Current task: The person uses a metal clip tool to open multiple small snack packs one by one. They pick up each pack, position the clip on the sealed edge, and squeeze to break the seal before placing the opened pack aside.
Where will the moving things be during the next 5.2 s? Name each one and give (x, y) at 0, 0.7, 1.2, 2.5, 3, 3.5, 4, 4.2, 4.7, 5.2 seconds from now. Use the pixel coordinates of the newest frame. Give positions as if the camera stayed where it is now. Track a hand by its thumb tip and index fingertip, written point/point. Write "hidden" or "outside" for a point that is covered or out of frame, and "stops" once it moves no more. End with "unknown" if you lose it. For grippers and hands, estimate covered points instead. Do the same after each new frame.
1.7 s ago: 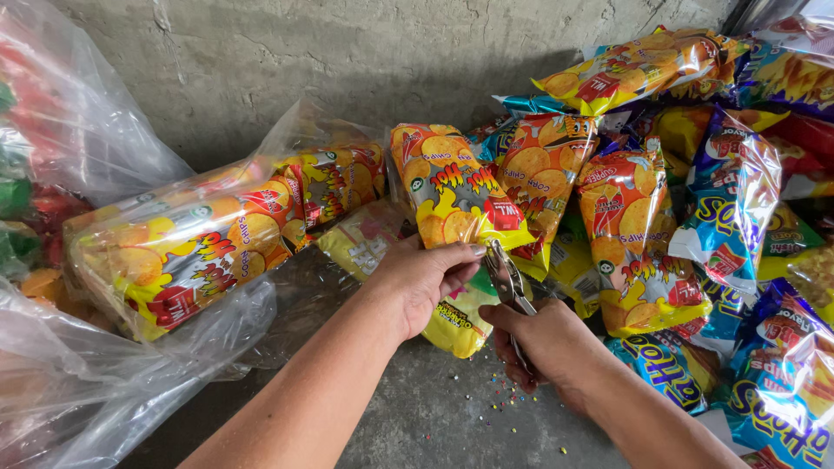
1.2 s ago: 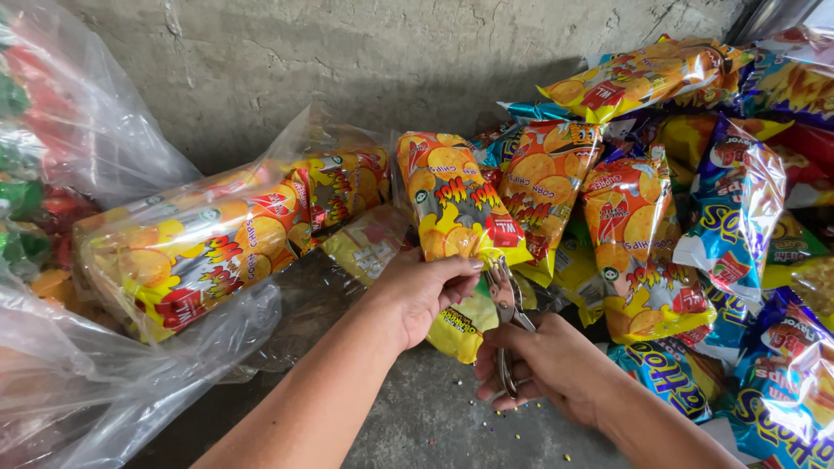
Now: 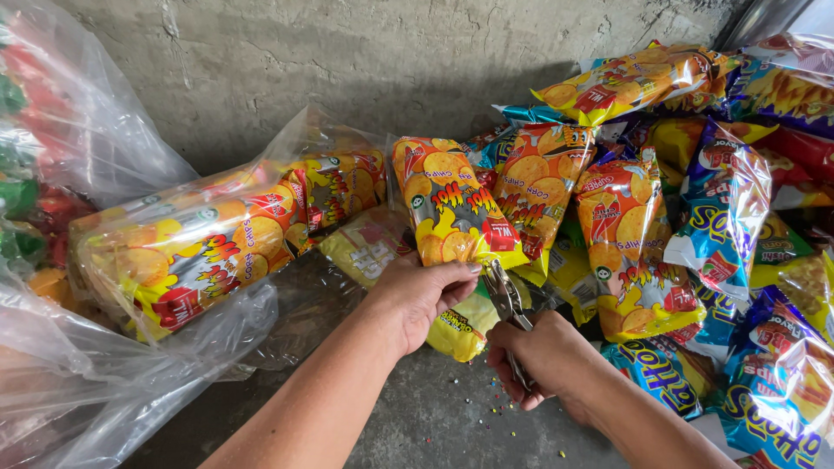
metal plier-style hole punch: (511, 317) (510, 317) (510, 311) (626, 39) (521, 157) (565, 131) (563, 152) (581, 174) (500, 281) (507, 264)
orange and yellow corn chips pack: (455, 205) (454, 209) (456, 208) outside (578, 21) stops
orange and yellow corn chips pack: hidden hidden hidden (311, 170) (326, 169) (462, 145) (474, 183) (450, 163) (435, 117) (445, 96)
left hand: (472, 267)/(467, 255) (471, 270)/(462, 256) (477, 272)/(470, 264) (340, 196)/(325, 191) (331, 181)/(312, 151) (461, 169)/(464, 178) (463, 249)/(467, 225) (454, 239)/(456, 207) (452, 191)/(438, 157) (461, 196)/(445, 154)
right hand: (493, 336)/(499, 369) (483, 329)/(500, 369) (484, 330)/(515, 373) (581, 30)/(572, 45) (483, 162)/(480, 175) (522, 126)/(489, 152) (519, 152)/(493, 179) (554, 186)/(522, 191) (485, 309)/(473, 309) (480, 278)/(480, 311)

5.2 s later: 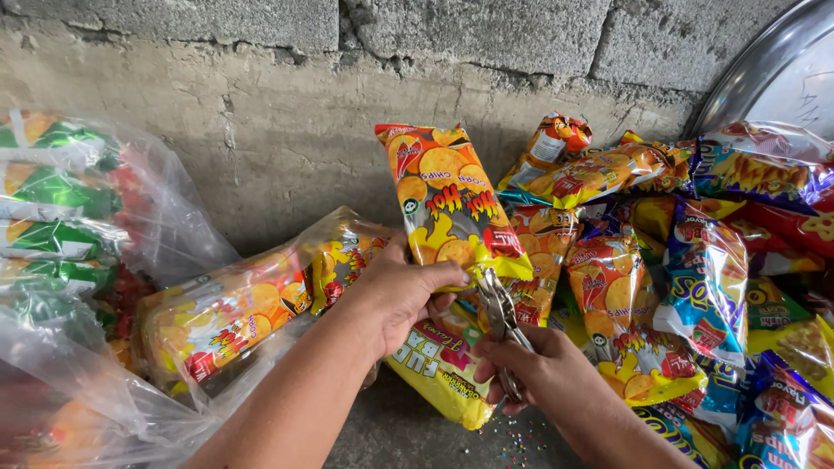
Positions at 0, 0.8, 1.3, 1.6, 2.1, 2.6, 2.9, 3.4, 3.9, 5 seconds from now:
metal plier-style hole punch: (503, 328) (506, 316) (502, 321) (506, 316) (507, 313) (515, 342) (559, 296) (555, 275) (556, 288) (554, 293)
orange and yellow corn chips pack: (450, 205) (448, 196) (447, 198) (442, 193) (444, 195) (437, 192) (456, 204) (464, 231) (466, 238) (470, 248)
left hand: (464, 275)/(451, 244) (468, 264)/(454, 235) (467, 265)/(451, 232) (468, 264)/(450, 233) (470, 268)/(453, 236) (459, 264)/(444, 234) (479, 281)/(462, 245) (489, 293)/(489, 278) (490, 287)/(484, 265) (490, 301)/(487, 287)
right hand: (482, 340)/(483, 368) (475, 324)/(497, 369) (477, 330)/(479, 361) (481, 334)/(491, 365) (473, 332)/(509, 380) (491, 344)/(477, 379) (515, 302)/(498, 294) (511, 298)/(496, 291) (522, 291)/(501, 286) (518, 304)/(500, 292)

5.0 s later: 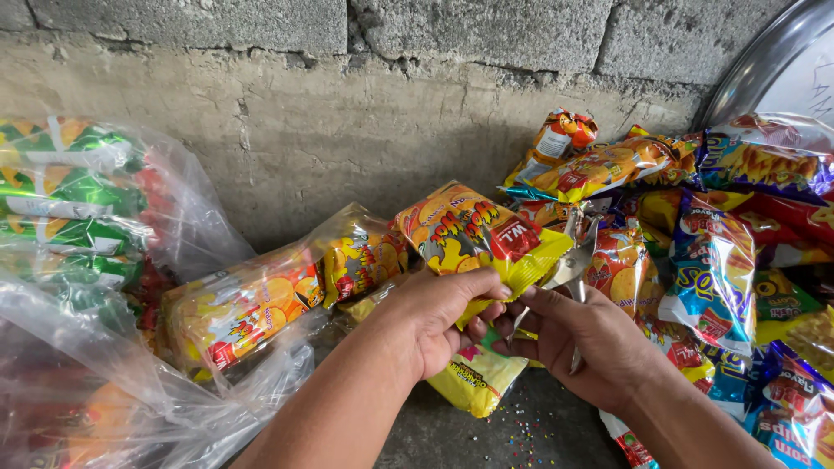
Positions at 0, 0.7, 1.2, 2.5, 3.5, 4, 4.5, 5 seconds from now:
metal plier-style hole punch: (563, 280) (564, 279) (546, 274) (555, 257) (548, 260) (553, 259) (601, 297) (667, 136)
orange and yellow corn chips pack: (480, 237) (468, 239) (454, 240) (446, 230) (453, 213) (465, 211) (504, 260) (631, 101)
left hand: (500, 289)/(496, 275) (487, 280)/(477, 266) (491, 285)/(479, 268) (487, 279)/(476, 259) (491, 280)/(468, 248) (499, 290)/(472, 248) (494, 303)/(488, 299) (418, 209)/(415, 220)
right hand: (527, 291)/(509, 280) (529, 277)/(522, 288) (509, 296)/(506, 312) (517, 286)/(519, 296) (510, 289)/(513, 306) (523, 292)/(528, 306) (568, 255)/(529, 284) (659, 92)/(629, 124)

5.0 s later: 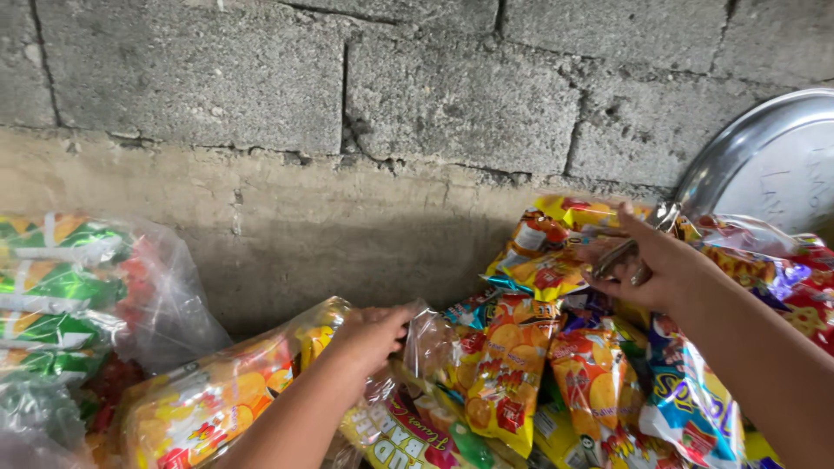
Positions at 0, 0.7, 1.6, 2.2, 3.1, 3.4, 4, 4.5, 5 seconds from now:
metal plier-style hole punch: (636, 248) (519, 360) (521, 390) (521, 448) (517, 436) (520, 438) (519, 436) (527, 434) (525, 430)
orange and yellow corn chips pack: hidden (348, 359) (431, 380) (429, 344) (443, 338) (438, 335) (437, 328) (448, 326) (445, 330)
left hand: (409, 313)/(406, 321) (343, 355)/(315, 340) (435, 430)/(446, 396) (462, 394)/(464, 373) (477, 377)/(482, 347) (473, 376)/(479, 342) (480, 373)/(481, 348) (491, 379)/(495, 348) (488, 379)/(490, 347)
right hand: (623, 210)/(601, 234) (497, 352)/(484, 373) (489, 404)/(479, 403) outside/(504, 467) (511, 450)/(498, 466) (512, 451)/(503, 460) (515, 444)/(500, 461) (512, 437)/outside (508, 431)/outside

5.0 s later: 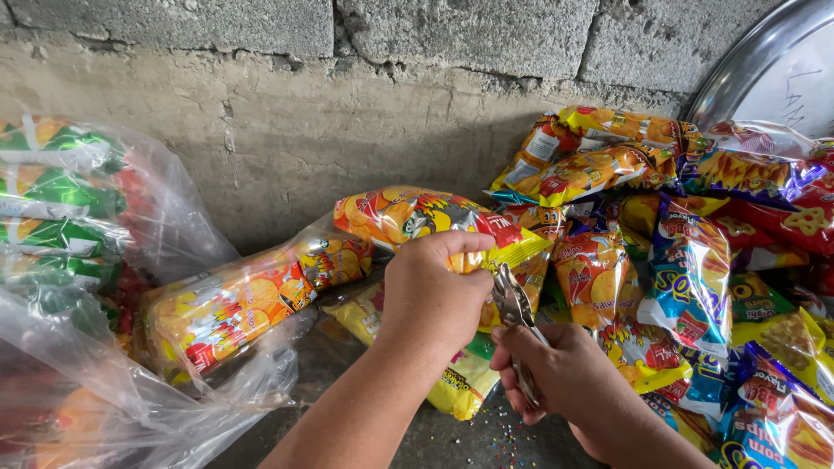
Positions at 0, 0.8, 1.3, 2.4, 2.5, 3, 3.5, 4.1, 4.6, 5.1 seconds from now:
metal plier-style hole punch: (517, 326) (507, 334) (494, 397) (490, 417) (484, 420) (484, 426) (488, 410) (505, 421) (474, 345) (451, 352)
orange and yellow corn chips pack: (439, 225) (442, 265) (432, 314) (421, 323) (419, 323) (412, 330) (413, 330) (416, 315) (433, 267) (499, 248)
left hand: (483, 273)/(486, 244) (476, 304)/(478, 279) (458, 349)/(461, 320) (456, 366)/(458, 343) (453, 368)/(455, 344) (455, 376)/(456, 343) (453, 378)/(458, 347) (452, 355)/(455, 321) (449, 317)/(465, 286) (457, 332)/(478, 316)
right hand: (501, 327)/(501, 369) (475, 353)/(509, 400) (495, 421)/(479, 424) (458, 427)/outside (468, 431)/(471, 461) (460, 423)/(465, 463) (458, 430)/outside (478, 428)/(477, 462) (457, 340)/(475, 332) (521, 254)/(511, 245)

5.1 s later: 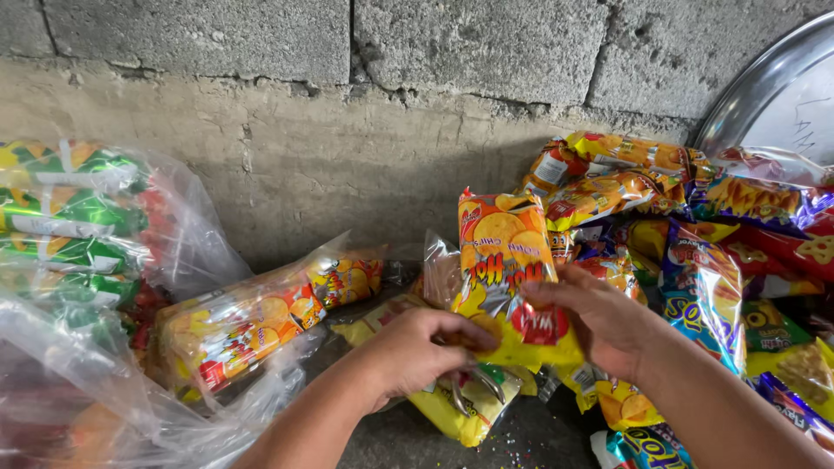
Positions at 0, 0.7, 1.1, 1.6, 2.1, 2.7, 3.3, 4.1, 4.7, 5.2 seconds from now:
metal plier-style hole punch: (469, 380) (469, 380) (469, 380) (469, 380) (469, 380) (469, 380) (469, 380) (469, 380) (465, 380) (448, 317)
orange and yellow corn chips pack: (511, 278) (479, 223) (459, 248) (458, 250) (463, 250) (471, 250) stops
orange and yellow corn chips pack: hidden hidden (241, 340) (247, 328) (430, 260) (404, 248) (429, 239) (418, 271) (400, 247) (398, 216)
left hand: (469, 359)/(490, 343) (357, 303)/(350, 291) (333, 292)/(328, 270) (336, 284)/(340, 265) (397, 201)/(375, 175) (424, 262)/(423, 266) (418, 268)/(417, 275) (415, 311)/(423, 277) (411, 299)/(409, 271) (412, 271)/(411, 241)
right hand: (532, 284)/(523, 274) (490, 226)/(502, 204) (477, 258)/(487, 227) (466, 277)/(469, 247) (441, 274)/(439, 271) (468, 260)/(457, 294) (482, 296)/(472, 291) (481, 281)/(464, 291) (447, 402)/(480, 378) (435, 349)/(435, 367)

